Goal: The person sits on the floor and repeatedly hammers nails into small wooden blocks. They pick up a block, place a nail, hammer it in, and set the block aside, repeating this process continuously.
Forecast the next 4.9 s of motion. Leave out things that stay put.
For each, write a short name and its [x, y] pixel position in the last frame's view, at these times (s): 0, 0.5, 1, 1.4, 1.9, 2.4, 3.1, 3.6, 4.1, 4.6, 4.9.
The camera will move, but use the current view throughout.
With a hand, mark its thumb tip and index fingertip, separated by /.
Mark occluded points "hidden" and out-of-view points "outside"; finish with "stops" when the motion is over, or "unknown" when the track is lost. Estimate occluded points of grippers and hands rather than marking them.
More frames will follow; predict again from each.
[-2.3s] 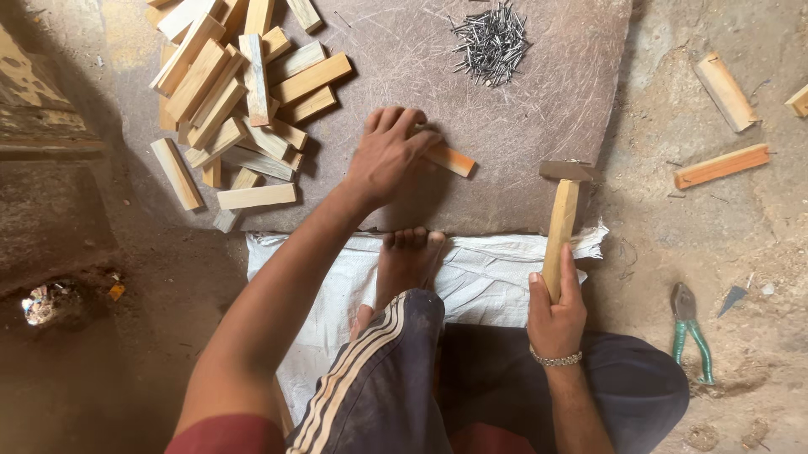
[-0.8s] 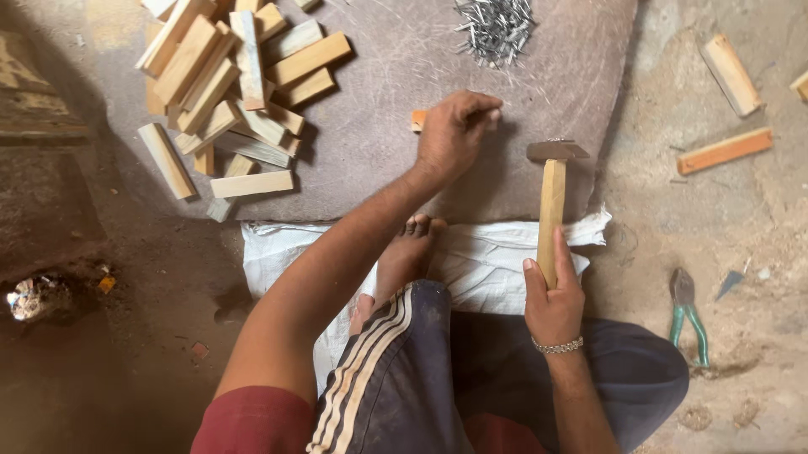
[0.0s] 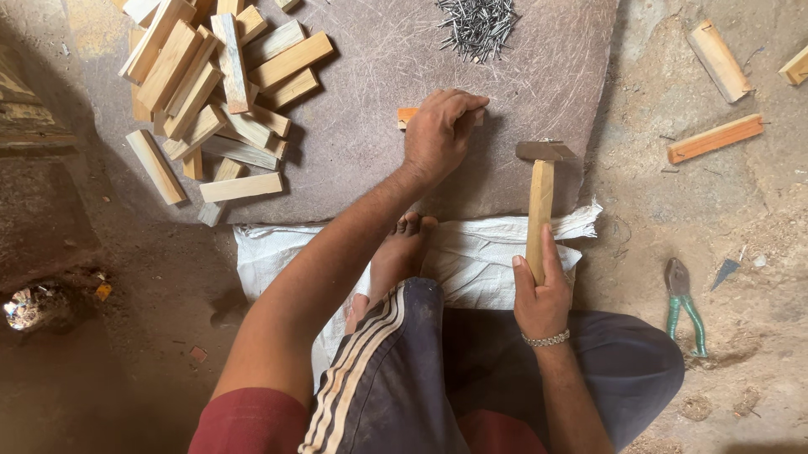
hammer with wooden handle: [540, 208] [545, 179] [559, 200] [537, 205] [527, 221] [531, 210] [531, 206] [538, 212] [539, 207] [512, 182] [546, 205]
orange wooden block: [439, 119] [442, 117] [446, 117] [440, 121] [632, 96] hidden hidden [726, 101] stops
pale pinkish wooden block: [241, 188] [241, 188] [241, 188] [241, 188] [241, 188] [222, 192] [323, 190] [453, 127] [448, 122] [448, 122] [441, 121]
left hand: [478, 109]/[481, 106] [480, 123]/[478, 76] [475, 130]/[469, 62] [457, 129]/[464, 87] [580, 129]/[570, 79] [241, 197]/[236, 188] [315, 179]/[331, 166] [459, 125]/[468, 114] [448, 38]/[438, 42] [453, 117]/[461, 100] [478, 116]/[484, 106]
right hand: [516, 259]/[548, 228] [514, 242]/[546, 207] [521, 239]/[546, 218] [517, 259]/[550, 219] [507, 275]/[536, 236] [515, 251]/[539, 211] [517, 250]/[539, 210] [520, 256]/[548, 216] [518, 258]/[549, 219] [496, 238]/[524, 203] [518, 262]/[551, 223]

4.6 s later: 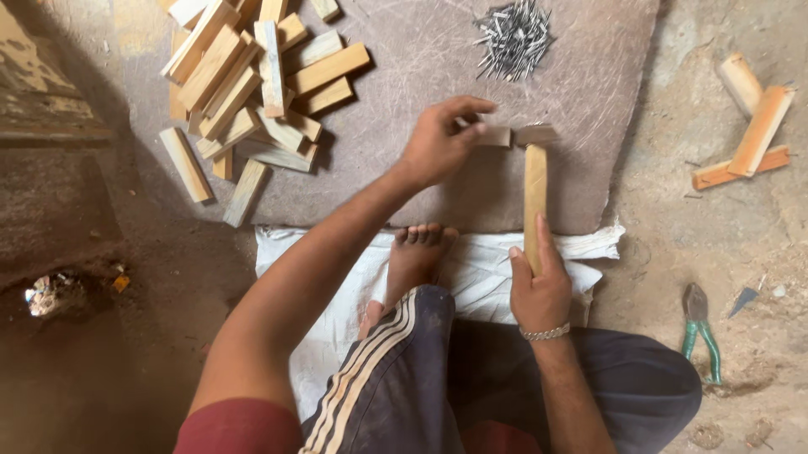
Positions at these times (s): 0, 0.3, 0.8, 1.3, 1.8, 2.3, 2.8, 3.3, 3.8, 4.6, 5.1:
hammer with wooden handle: [535, 195] [568, 221] [565, 224] [562, 195] [592, 226] [566, 231] [571, 223] [573, 227] [538, 181] [567, 229] [564, 224]
pale pinkish wooden block: [471, 136] [468, 131] [463, 131] [457, 130] [460, 132] [454, 139] [467, 132] [481, 125] [481, 125] [470, 128] [467, 125]
left hand: [480, 128]/[489, 113] [505, 129]/[511, 120] [500, 126]/[505, 119] [499, 136]/[499, 90] [500, 149]/[496, 77] [469, 107]/[456, 89] [461, 143]/[452, 122] [486, 67]/[479, 70] [482, 137]/[490, 127] [503, 115]/[512, 108] [508, 117]/[515, 112]
right hand: [516, 251]/[547, 217] [537, 276]/[572, 239] [535, 276]/[569, 240] [529, 256]/[563, 223] [537, 257]/[573, 237] [542, 281]/[574, 247] [541, 275]/[575, 240] [542, 275]/[577, 241] [520, 240]/[549, 206] [541, 279]/[575, 241] [539, 273]/[577, 234]

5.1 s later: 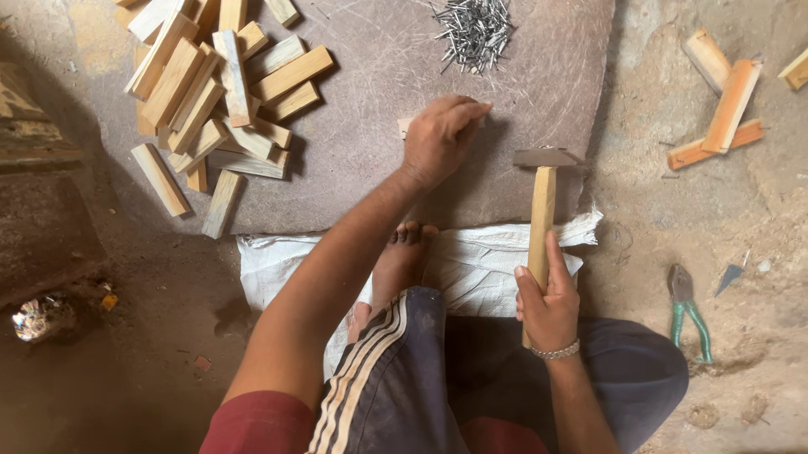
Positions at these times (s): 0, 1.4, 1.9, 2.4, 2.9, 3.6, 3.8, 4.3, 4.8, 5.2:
hammer with wooden handle: [542, 218] [548, 240] [540, 227] [539, 224] [541, 223] [539, 224] [537, 221] [514, 224] [529, 226] [527, 231]
pale pinkish wooden block: [441, 125] [439, 117] [703, 89] stops
pale greenish wooden block: [249, 139] [249, 139] [249, 139] [251, 144] [441, 142] [447, 144] [447, 144] [447, 144] [447, 144] [441, 150]
left hand: [481, 114]/[487, 108] [444, 128]/[441, 117] [489, 172]/[494, 143] [255, 152]/[265, 132] [415, 150]/[406, 122] [436, 94]/[428, 90] [449, 70]/[440, 69] [455, 71]/[445, 67] [473, 177]/[480, 167] [474, 154]/[481, 149]
right hand: [520, 269]/[555, 228] [523, 289]/[555, 252] [520, 270]/[550, 228] [525, 267]/[549, 227] [525, 266]/[550, 226] [521, 268]/[548, 228] [518, 270]/[547, 231] [500, 276]/[527, 234] [514, 272]/[540, 230] [518, 275]/[538, 233]

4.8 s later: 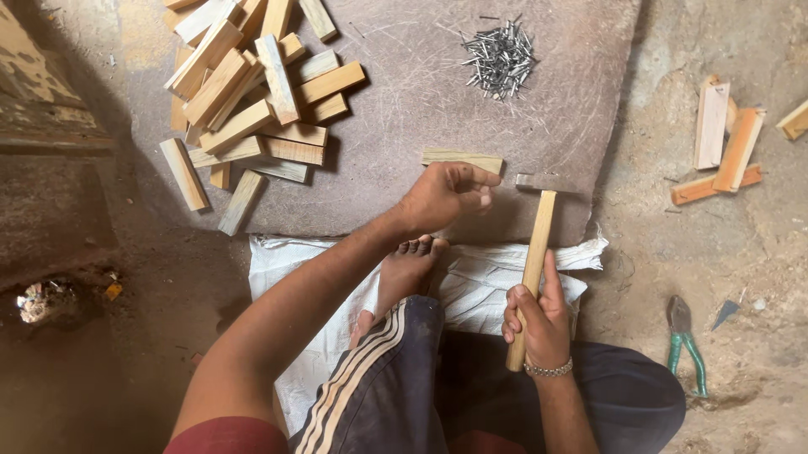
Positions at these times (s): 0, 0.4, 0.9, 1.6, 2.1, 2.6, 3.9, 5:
hammer with wooden handle: [538, 246] [535, 250] [537, 245] [545, 233] [574, 216] [547, 237] [558, 241] [547, 239]
left hand: [485, 195]/[493, 185] [488, 172]/[495, 168] [490, 162]/[497, 155] [494, 167]/[501, 136] [494, 174]/[494, 112] [487, 163]/[497, 120] [461, 77]/[453, 83] [499, 140]/[500, 135]
right hand: [520, 290]/[548, 250] [524, 293]/[546, 252] [524, 291]/[545, 252] [522, 289]/[557, 253] [537, 283]/[575, 257] [522, 288]/[555, 256] [530, 284]/[564, 255] [523, 287]/[556, 254]

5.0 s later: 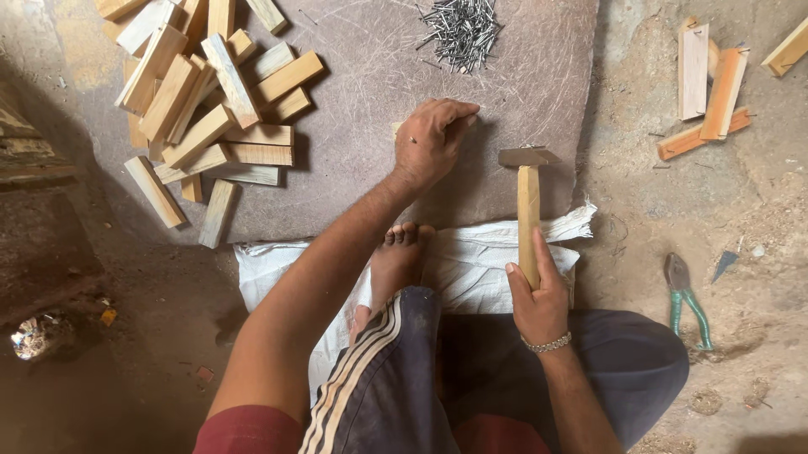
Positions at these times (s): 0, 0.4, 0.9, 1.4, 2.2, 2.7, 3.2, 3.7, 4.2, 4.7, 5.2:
hammer with wooden handle: [529, 214] [528, 213] [521, 191] [519, 214] [525, 225] [517, 216] [518, 211] [525, 209] [527, 210] [526, 211] [502, 178]
pale greenish wooden block: [433, 130] [430, 130] [426, 130] [429, 128] [627, 99] [663, 76] stops
orange-brown wooden block: [260, 134] [260, 134] [260, 134] [260, 134] [260, 134] [238, 137] [330, 118] [414, 139] [436, 120] stops
left hand: [469, 118]/[471, 112] [470, 119]/[469, 114] [466, 126]/[457, 77] [464, 137]/[459, 76] [596, 99]/[578, 49] [250, 157]/[254, 113] [325, 110]/[322, 100] [392, 154]/[363, 128] [431, 117]/[417, 107] [418, 57]/[414, 53] [455, 129]/[457, 127]
right hand: [509, 265]/[539, 228] [509, 265]/[537, 229] [496, 240]/[521, 205] [508, 238]/[522, 213] [507, 273]/[533, 230] [504, 257]/[529, 213] [506, 256]/[530, 213] [511, 257]/[537, 212] [513, 256]/[537, 212] [511, 257]/[536, 212] [485, 232]/[516, 188]

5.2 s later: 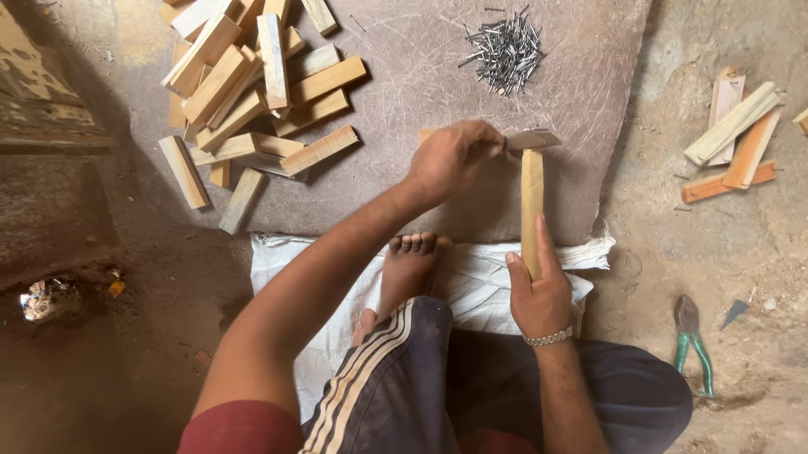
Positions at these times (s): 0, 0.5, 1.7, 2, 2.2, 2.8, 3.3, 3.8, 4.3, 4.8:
hammer with wooden handle: [533, 202] [555, 234] [520, 189] [670, 237] [518, 190] [565, 231] [566, 229] [568, 231] [534, 197] [547, 236]
orange-brown wooden block: [462, 140] [457, 136] [450, 130] [453, 129] [453, 132] [441, 152] [470, 138] stops
left hand: [490, 149]/[492, 148] [495, 133]/[497, 131] [493, 141]/[490, 85] [493, 158]/[488, 82] [492, 144]/[494, 79] [430, 147]/[418, 126] [477, 114]/[473, 106] [484, 69]/[480, 67] [455, 93]/[451, 98] [462, 123]/[461, 127]
right hand: [510, 253]/[546, 213] [532, 284]/[567, 245] [509, 252]/[538, 211] [571, 274]/[602, 257] [511, 249]/[535, 217] [532, 281]/[569, 247] [533, 278]/[572, 243] [532, 279]/[572, 244] [513, 252]/[545, 215] [518, 289]/[553, 250]

